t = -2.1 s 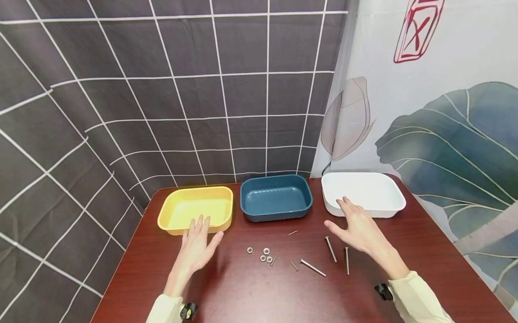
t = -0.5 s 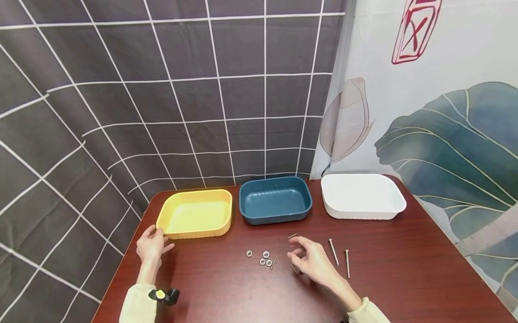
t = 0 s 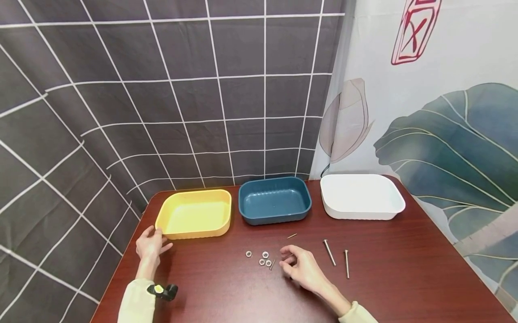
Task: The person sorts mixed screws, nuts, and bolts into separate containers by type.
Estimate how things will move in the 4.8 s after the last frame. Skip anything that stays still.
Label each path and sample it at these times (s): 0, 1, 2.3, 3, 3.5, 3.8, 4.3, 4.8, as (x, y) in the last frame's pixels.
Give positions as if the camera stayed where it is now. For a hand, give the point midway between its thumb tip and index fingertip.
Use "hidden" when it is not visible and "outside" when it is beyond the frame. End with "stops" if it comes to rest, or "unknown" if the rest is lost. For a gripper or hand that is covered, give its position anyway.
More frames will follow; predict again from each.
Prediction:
silver hex nut: (268, 263) (268, 263) (268, 263) (267, 263) (266, 264) (268, 262) (262, 247) (239, 226)
right hand: (283, 259) (274, 265) (269, 267) (267, 267) (267, 268) (268, 265) (265, 249) (242, 229)

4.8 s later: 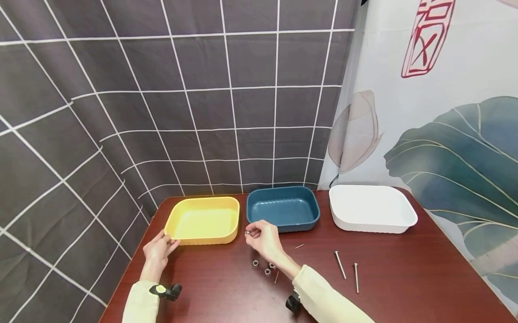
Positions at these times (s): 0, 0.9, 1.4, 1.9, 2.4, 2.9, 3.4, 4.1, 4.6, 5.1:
silver hex nut: (247, 232) (223, 216) (216, 231) stops
right hand: (250, 236) (225, 219) (227, 217) (241, 223) (256, 240) (268, 252) (273, 264) (273, 267) (271, 269) (270, 270)

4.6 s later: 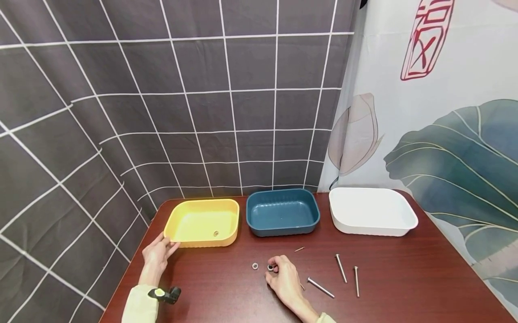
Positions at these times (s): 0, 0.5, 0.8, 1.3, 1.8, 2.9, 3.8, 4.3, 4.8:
silver hex nut: (266, 275) (266, 273) (267, 274) (267, 273) (267, 273) (266, 260) (232, 222) (224, 219) hidden
right hand: (270, 272) (270, 273) (269, 278) (269, 277) (266, 276) (267, 261) (234, 224) (227, 221) (234, 218)

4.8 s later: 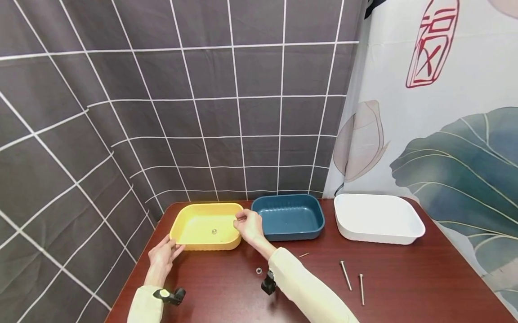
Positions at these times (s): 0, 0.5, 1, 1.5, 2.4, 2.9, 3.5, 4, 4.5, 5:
right hand: (239, 221) (256, 227) (268, 245) (277, 258) (277, 266) (276, 270) stops

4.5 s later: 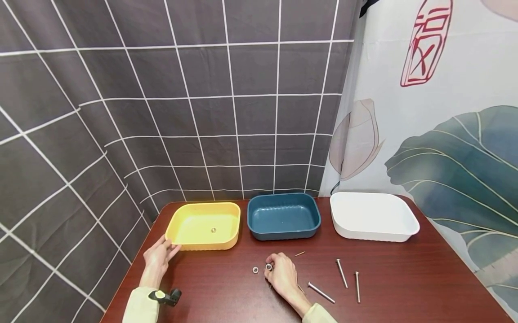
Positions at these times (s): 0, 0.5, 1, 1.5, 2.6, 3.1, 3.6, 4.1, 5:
silver hex nut: (269, 266) (269, 266) (267, 259) (252, 242) hidden hidden hidden hidden hidden
right hand: (270, 270) (271, 269) (268, 262) (252, 244) (230, 226) (239, 229) (254, 246) (261, 260) (260, 267)

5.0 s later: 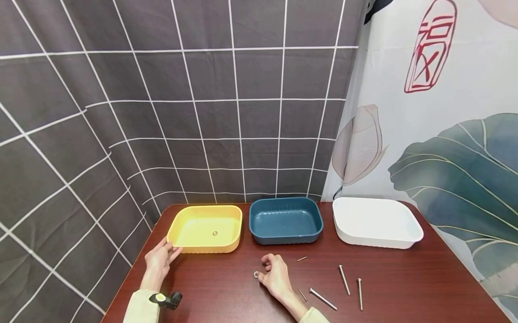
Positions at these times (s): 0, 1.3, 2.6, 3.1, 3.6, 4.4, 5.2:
silver hex nut: (257, 275) (256, 274) (247, 259) (235, 237) (228, 229) (209, 240) hidden
right hand: (262, 271) (259, 276) (249, 261) (237, 240) (232, 232) (232, 224) (245, 231)

